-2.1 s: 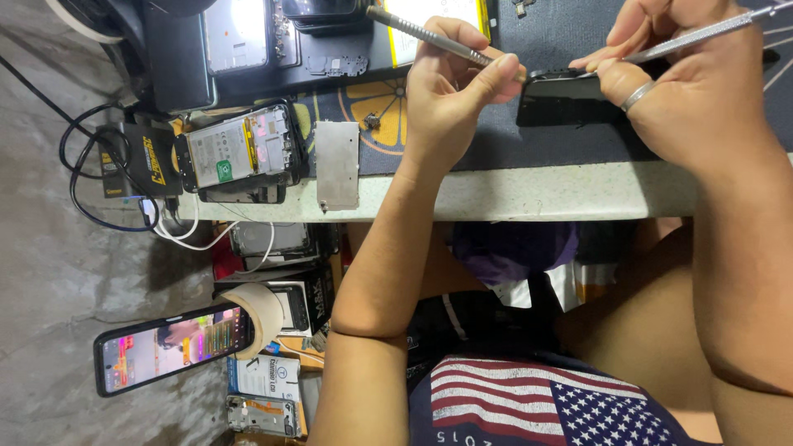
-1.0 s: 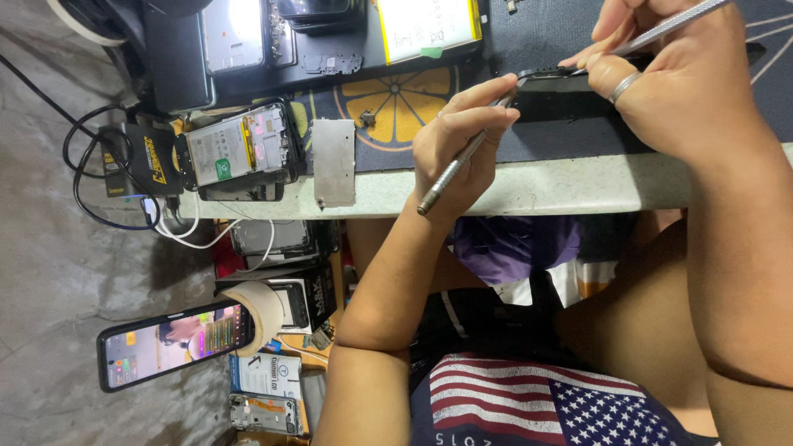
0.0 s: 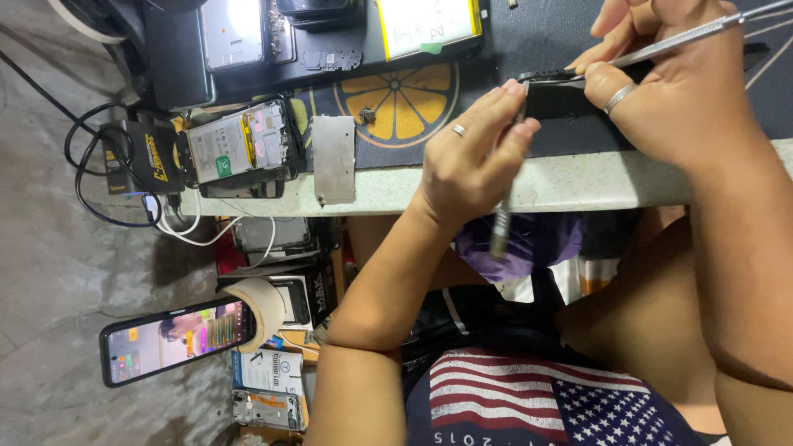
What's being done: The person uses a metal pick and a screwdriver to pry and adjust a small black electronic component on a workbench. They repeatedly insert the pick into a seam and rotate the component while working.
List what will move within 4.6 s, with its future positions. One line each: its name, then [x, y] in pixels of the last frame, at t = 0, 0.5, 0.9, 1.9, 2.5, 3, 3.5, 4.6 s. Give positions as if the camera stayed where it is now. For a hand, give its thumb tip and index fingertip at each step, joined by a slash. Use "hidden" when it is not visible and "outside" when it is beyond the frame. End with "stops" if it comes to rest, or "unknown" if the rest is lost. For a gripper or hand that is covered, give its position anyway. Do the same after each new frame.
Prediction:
grey ribbed screwdriver: [508, 180] [462, 142] [504, 182] [491, 137] [452, 104] [481, 166] [528, 176] [430, 86]
silver metal pick: [679, 41] [681, 47] [676, 40] [651, 31] [661, 33] [667, 38] [674, 39] [678, 44]
left hand: [533, 121]/[519, 125] [520, 105]/[500, 110] [538, 124]/[510, 137] [526, 86]/[520, 88] [514, 88]/[482, 80] [533, 126]/[495, 130] [554, 115]/[531, 138] [493, 85]/[463, 74]
right hand: [600, 73]/[616, 47] [607, 71]/[622, 48] [601, 70]/[616, 48] [604, 67]/[616, 58] [604, 63]/[614, 54] [599, 68]/[620, 61] [594, 73]/[623, 64] [600, 67]/[633, 62]

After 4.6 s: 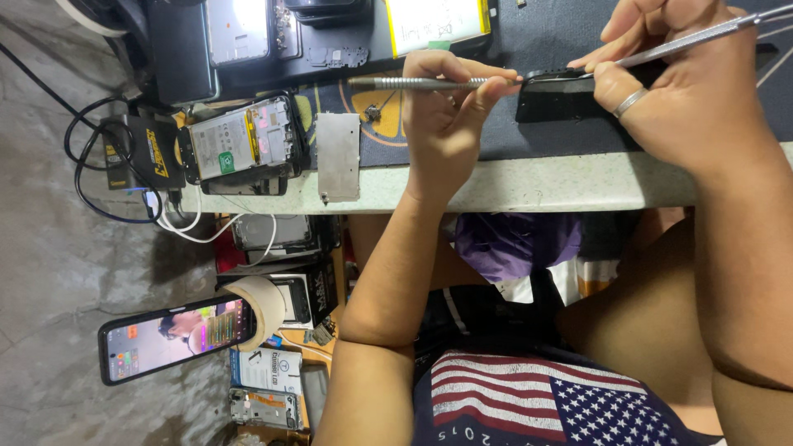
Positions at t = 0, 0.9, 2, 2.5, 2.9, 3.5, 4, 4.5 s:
black smartphone body: [582, 95] [582, 97] [590, 99] [575, 107] [581, 110] [576, 113] [579, 118] [579, 111]
grey ribbed screwdriver: [434, 84] [436, 84] [438, 78] [440, 76] [439, 90] [442, 77] [472, 114] [508, 184]
silver metal pick: [684, 43] [688, 58] [708, 69] [686, 80] [691, 89] [673, 60] [656, 51] [644, 44]
left hand: [497, 83]/[467, 73] [501, 90]/[470, 77] [505, 96]/[474, 79] [504, 93]/[477, 77] [507, 107]/[479, 91] [505, 99]/[457, 49] [532, 114]/[494, 88] [558, 137]/[522, 149]
right hand: [604, 66]/[639, 61] [611, 73]/[635, 60] [610, 75]/[644, 51] [591, 90]/[638, 57] [603, 94]/[634, 61] [595, 92]/[609, 56] [593, 82]/[606, 57] [593, 82]/[610, 92]

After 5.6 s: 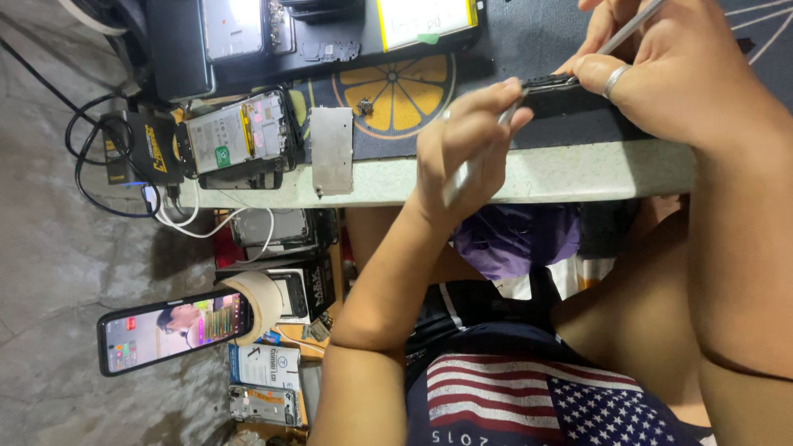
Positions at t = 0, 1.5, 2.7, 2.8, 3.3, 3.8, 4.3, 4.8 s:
black smartphone body: [567, 95] [558, 104] [555, 106] [556, 106] [555, 103] [555, 105] [560, 97] [550, 91]
grey ribbed screwdriver: [477, 155] [447, 77] [443, 131] [434, 141] [438, 121] [432, 97] [430, 84] [436, 109]
silver metal pick: [632, 25] [655, 67] [657, 77] [657, 79] [659, 69] [655, 69] [657, 69] [649, 79]
left hand: [529, 112]/[490, 115] [515, 93]/[474, 73] [503, 122]/[462, 113] [497, 126]/[454, 118] [494, 116]/[457, 108] [487, 106]/[453, 89] [486, 101]/[452, 83] [498, 100]/[456, 91]
right hand: [579, 73]/[578, 65] [587, 95]/[602, 40] [587, 99]/[604, 54] [588, 98]/[602, 54] [588, 93]/[604, 46] [584, 88]/[602, 42] [585, 91]/[615, 42] [567, 99]/[581, 81]

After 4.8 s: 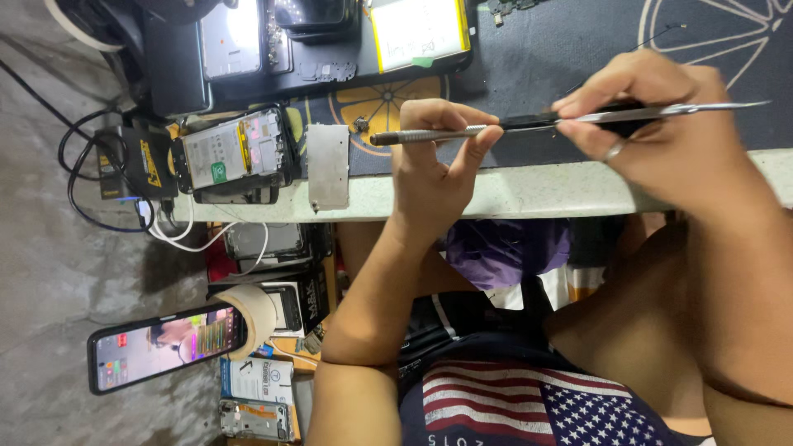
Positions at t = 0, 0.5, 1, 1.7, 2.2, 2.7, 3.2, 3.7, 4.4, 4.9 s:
black smartphone body: [545, 121] [558, 130] [528, 137] [535, 132] [538, 129] [550, 132] [553, 129] [565, 125] [565, 126] [553, 129]
grey ribbed screwdriver: [436, 135] [430, 108] [422, 75] [460, 113] [459, 63] [497, 115] [489, 66] [482, 81] [479, 82] [478, 94]
silver metal pick: [638, 114] [583, 135] [622, 116] [635, 118] [641, 114] [648, 116] [652, 116] [677, 92] [677, 88] [662, 105]
left hand: [496, 127]/[456, 119] [489, 122]/[450, 85] [487, 113]/[450, 70] [512, 126]/[476, 90] [518, 100]/[480, 65] [538, 124]/[514, 97] [541, 102]/[507, 66] [536, 105]/[497, 79] [537, 108]/[495, 86] [536, 113]/[497, 87]
right hand: [561, 128]/[574, 112] [519, 139]/[541, 110] [543, 125]/[578, 94] [552, 130]/[590, 87] [556, 123]/[599, 85] [562, 126]/[607, 83] [564, 119]/[611, 79] [589, 101]/[633, 67] [605, 105]/[647, 62] [570, 122]/[629, 70]

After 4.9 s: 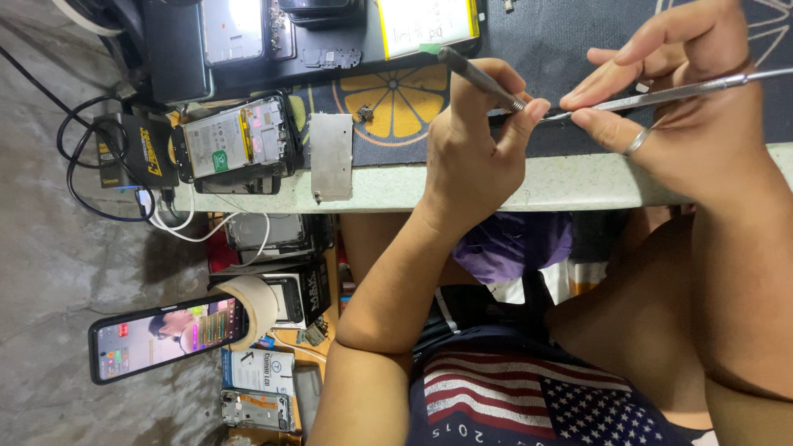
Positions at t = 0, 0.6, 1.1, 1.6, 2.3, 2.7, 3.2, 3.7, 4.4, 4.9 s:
black smartphone body: [560, 119] [549, 121] [557, 122] [562, 120] [568, 118] [572, 116] [569, 121] [570, 122] [543, 119] [544, 114]
grey ribbed screwdriver: [483, 83] [476, 80] [482, 87] [485, 91] [484, 71] [493, 83] [488, 67] [492, 74] [494, 90] [478, 61]
silver metal pick: [674, 94] [650, 108] [655, 115] [665, 100] [683, 87] [693, 75] [690, 91] [651, 131] [620, 122] [640, 107]
left hand: [542, 103]/[503, 76] [532, 103]/[499, 78] [533, 106]/[501, 80] [545, 109]/[512, 83] [544, 99]/[508, 72] [551, 108]/[518, 79] [548, 98]/[506, 66] [552, 103]/[510, 74] [533, 105]/[508, 81] [527, 96]/[495, 69]
right hand: [578, 112]/[641, 57] [565, 123]/[617, 76] [573, 119]/[620, 72] [576, 109]/[629, 63] [602, 97]/[648, 52] [611, 92]/[657, 49] [595, 111]/[654, 53] [585, 127]/[619, 74] [551, 122]/[585, 76] [557, 114]/[596, 64]

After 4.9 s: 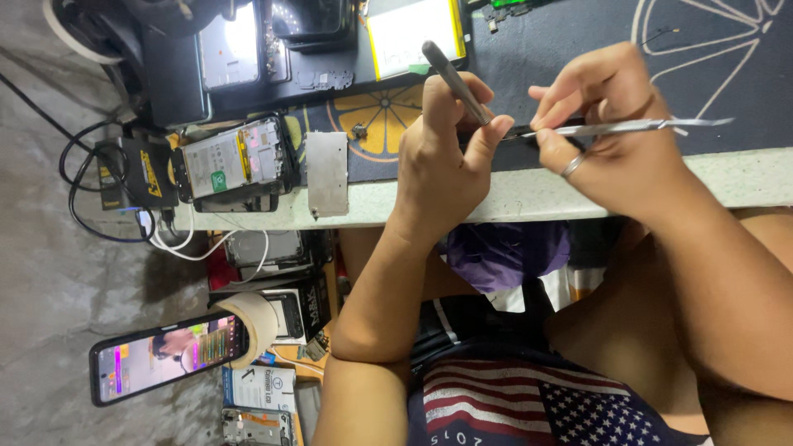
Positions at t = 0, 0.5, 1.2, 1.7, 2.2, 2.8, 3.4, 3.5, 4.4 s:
grey ribbed screwdriver: [458, 87] [444, 136] [444, 132] [436, 135] [445, 131] [434, 138] [434, 136] [441, 122] [445, 115]
silver metal pick: [612, 128] [617, 122] [618, 124] [617, 127] [618, 122] [624, 120] [621, 122] [622, 122] [629, 117]
left hand: [507, 118]/[475, 94] [497, 137]/[467, 124] [500, 135]/[469, 126] [500, 133]/[461, 125] [504, 133]/[468, 122] [498, 136]/[479, 129] [501, 143]/[482, 138] [504, 131]/[477, 115] [511, 118]/[466, 99]
right hand: [536, 134]/[568, 88] [539, 129]/[576, 86] [539, 131]/[576, 90] [542, 131]/[576, 90] [542, 130]/[576, 93] [544, 129]/[577, 89] [544, 131]/[574, 88] [545, 132]/[575, 87] [552, 127]/[585, 81]

